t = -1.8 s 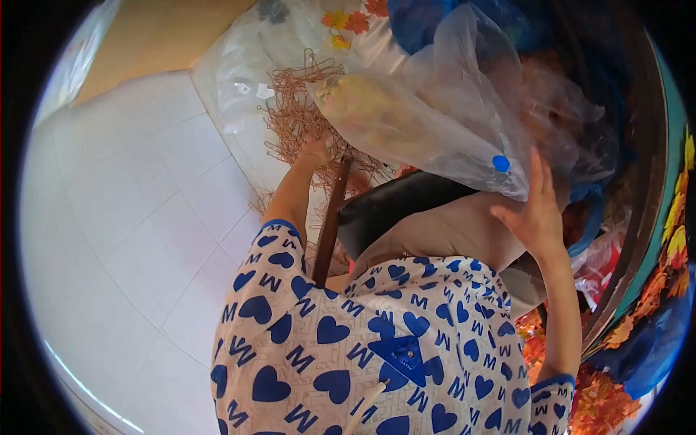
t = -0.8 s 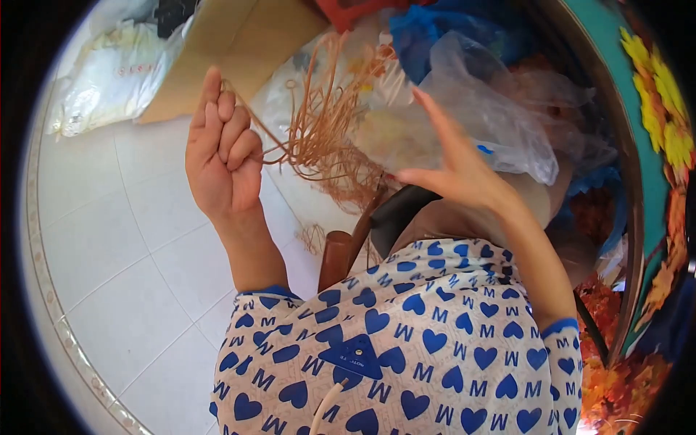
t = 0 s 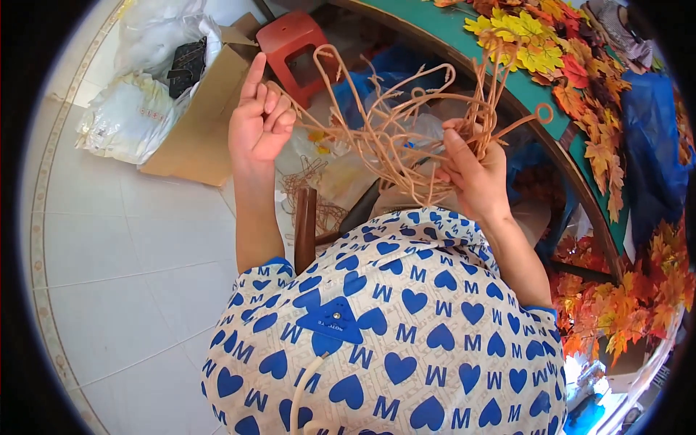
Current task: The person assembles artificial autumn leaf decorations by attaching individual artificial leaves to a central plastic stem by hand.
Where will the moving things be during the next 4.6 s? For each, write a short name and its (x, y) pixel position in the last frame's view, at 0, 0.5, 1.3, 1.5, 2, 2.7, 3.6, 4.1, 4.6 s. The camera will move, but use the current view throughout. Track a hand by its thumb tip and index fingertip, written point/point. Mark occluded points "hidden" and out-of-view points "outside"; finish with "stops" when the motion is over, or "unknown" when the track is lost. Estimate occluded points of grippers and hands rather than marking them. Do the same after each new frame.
tangled bundle of brown plastic stems: (402, 136) (444, 109) (303, 45) (279, 46) (225, 80) (300, 185) hidden hidden hidden
long brown plastic stem: hidden hidden hidden (398, 194) (438, 122) (446, 179) (448, 125) (485, 163) (477, 146)
left hand: (267, 90)/(265, 53) (368, 178)/(413, 101) (377, 81)/(394, 103) (369, 88)/(388, 112) (256, 99)/(264, 104) (231, 125)/(242, 134) (423, 85)/(421, 94) (440, 123)/(445, 126) (334, 42)/(357, 34)
right hand: (452, 136)/(444, 128) (480, 102)/(476, 95) (428, 125)/(368, 160) (364, 170)/(352, 189) (600, 123)/(588, 121) unknown

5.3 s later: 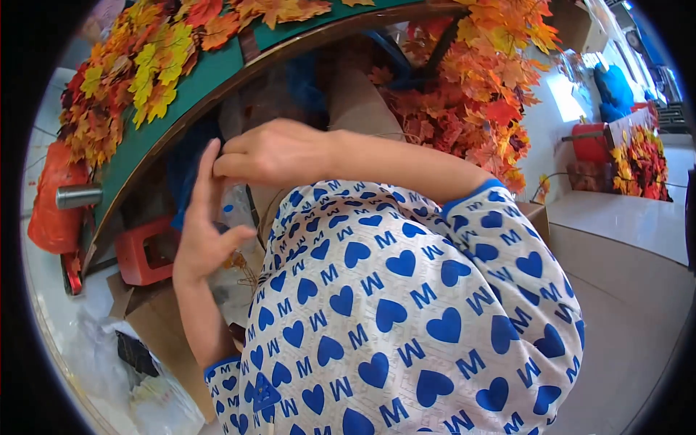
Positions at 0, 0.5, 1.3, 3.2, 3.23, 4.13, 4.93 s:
long brown plastic stem: (290, 166) (333, 161) (358, 111) (100, 220) (102, 219) (247, 133) (195, 151)
left hand: (252, 208)/(216, 142) (218, 242)/(220, 217) (364, 149)/(374, 150) (117, 241)/(111, 213) (119, 237)/(114, 209) (249, 161)/(245, 136) (208, 163)/(207, 152)
right hand: (240, 184)/(223, 170) (380, 107)/(392, 113) (351, 93)/(340, 69) (611, 104)/(609, 95) (606, 104)/(604, 95) (233, 108)/(228, 109) (199, 30)/(195, 30)

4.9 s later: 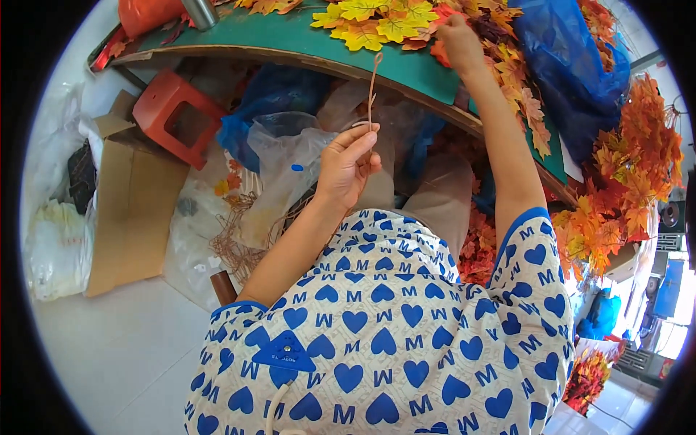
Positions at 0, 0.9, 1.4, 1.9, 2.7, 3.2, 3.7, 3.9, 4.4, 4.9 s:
long brown plastic stem: (371, 114) (378, 133) (386, 140) (388, 135) (386, 144) (358, 128) (336, 116) (340, 110) (339, 128) (362, 118)
orange and pink maple leaf sprig: (446, 38) (395, 121) (397, 121) (399, 117) (401, 129) (364, 87) (302, 88) (308, 73) (309, 100) (317, 69)
yellow maple leaf sprig: hidden hidden hidden hidden hidden (397, 18) (397, 18) (391, 14) (422, 20) (400, 73)
left hand: (372, 136)/(376, 126) (385, 145)/(383, 126) (385, 154)/(381, 131) (388, 154)/(383, 129) (387, 153)/(387, 135) (347, 152)/(371, 146) (346, 133)/(349, 126) (350, 128)/(350, 117) (351, 145)/(351, 132) (372, 134)/(365, 114)
right hand: (445, 32)/(442, 27) (406, 134)/(399, 131) (405, 140)/(402, 132) (401, 141)/(403, 136) (394, 148)/(396, 138) (371, 108)/(370, 97) (404, 16)/(401, 13) (402, 9)/(405, 6) (442, 31)/(445, 32) (407, 99)/(405, 92)

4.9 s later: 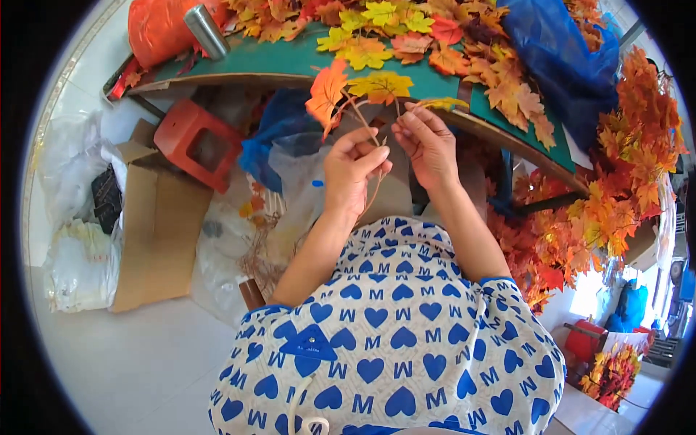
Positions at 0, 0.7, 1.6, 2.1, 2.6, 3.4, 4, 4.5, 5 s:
long brown plastic stem: (373, 136) (383, 156) (386, 159) (385, 158) (380, 167) (386, 154) (350, 134) (353, 145) (356, 138)
orange and pink maple leaf sprig: (327, 96) (346, 116) (359, 123) (362, 122) (375, 125) (375, 111) (366, 77) (343, 91) (339, 84)
yellow maple leaf sprig: (400, 92) (391, 119) (406, 126) (401, 128) (424, 147) (413, 140) (350, 102) (346, 123) (329, 124)
left hand: (383, 150)/(375, 133) (388, 160)/(382, 143) (391, 165)/(387, 147) (391, 164)/(386, 146) (386, 167)/(382, 153) (389, 164)/(388, 153) (355, 153)/(358, 134) (347, 145)/(359, 131) (356, 149)/(363, 143)
right hand: (411, 115)/(409, 108) (402, 145)/(397, 136) (403, 149)/(399, 143) (400, 152)/(399, 144) (396, 164)/(398, 155) (397, 156)/(397, 149) (485, 53)/(487, 54) (504, 33)/(505, 36) (502, 40)/(502, 38)

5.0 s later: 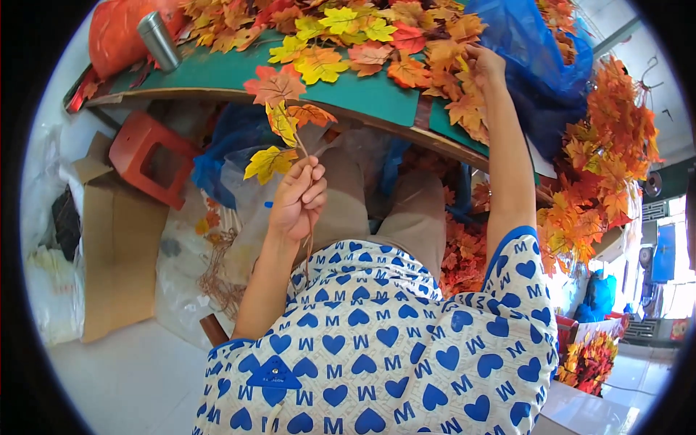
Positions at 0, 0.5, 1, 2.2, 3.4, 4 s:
long brown plastic stem: (306, 156) (308, 157) (321, 158) (320, 164) (288, 196) (311, 189)
orange and pink maple leaf sprig: (288, 96) (288, 103) (284, 89) (282, 101) (251, 140) (267, 153)
yellow maple leaf sprig: (276, 144) (280, 147) (277, 136) (275, 144) (284, 155) (303, 154)
tan-orange maple leaf sprig: (457, 46) (458, 52) (358, 125) (347, 156) (255, 123) (273, 116)
orange and pink maple leaf sprig: (408, 60) (408, 60) (408, 60) (408, 60) (405, 55) (475, 43)
left hand: (306, 167)/(313, 161) (307, 171)/(314, 158) (328, 171)/(325, 154) (326, 173)/(323, 160) (279, 162)/(282, 146) (309, 171)/(312, 146)
right hand: (467, 44)/(468, 42) (470, 52)/(464, 50) (354, 138)/(347, 136) (337, 166)/(337, 161) (402, 54)/(398, 49) (451, 39)/(448, 34)

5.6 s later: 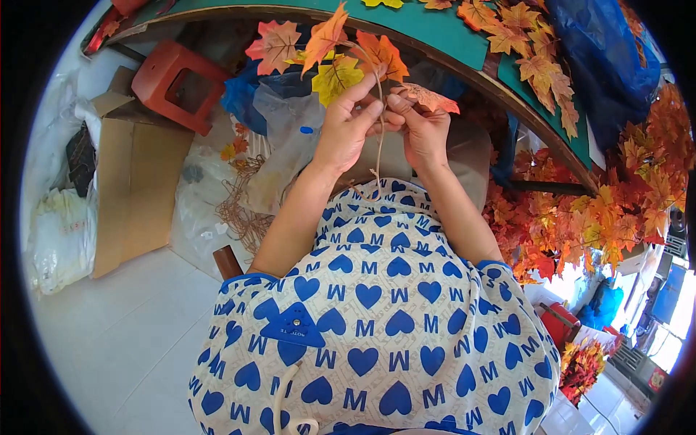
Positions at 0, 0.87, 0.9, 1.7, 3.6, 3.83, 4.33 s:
long brown plastic stem: (383, 122) (380, 121) (379, 119) (373, 126) (367, 139) (363, 132) (382, 140)
orange and pink maple leaf sprig: (278, 47) (281, 53) (282, 56) (298, 62) hidden hidden hidden
yellow maple leaf sprig: (335, 77) (337, 79) (337, 79) (341, 87) (381, 76) (386, 77) (388, 66)
tan-orange maple leaf sprig: (326, 38) (324, 44) (324, 49) (345, 39) (330, 40) (337, 36) (323, 66)
orange and pink maple leaf sprig: (402, 78) (400, 82) (407, 84) (394, 98) (351, 72) (349, 78) (339, 86)
golden red-tipped maple leaf sprig: hidden hidden hidden hidden (480, 61) (438, 71) (398, 81)
left hand: (384, 104)/(379, 69) (382, 107)/(376, 73) (379, 108)/(374, 75) (375, 122)/(362, 86) (364, 98)/(366, 80) (372, 103)/(368, 83) (378, 100)/(378, 98)
right hand: (395, 96)/(398, 91) (397, 102)/(397, 96) (396, 103)/(397, 97) (383, 116)/(385, 106) (471, 78)/(467, 71) (431, 90)/(428, 82) (399, 101)/(392, 99)

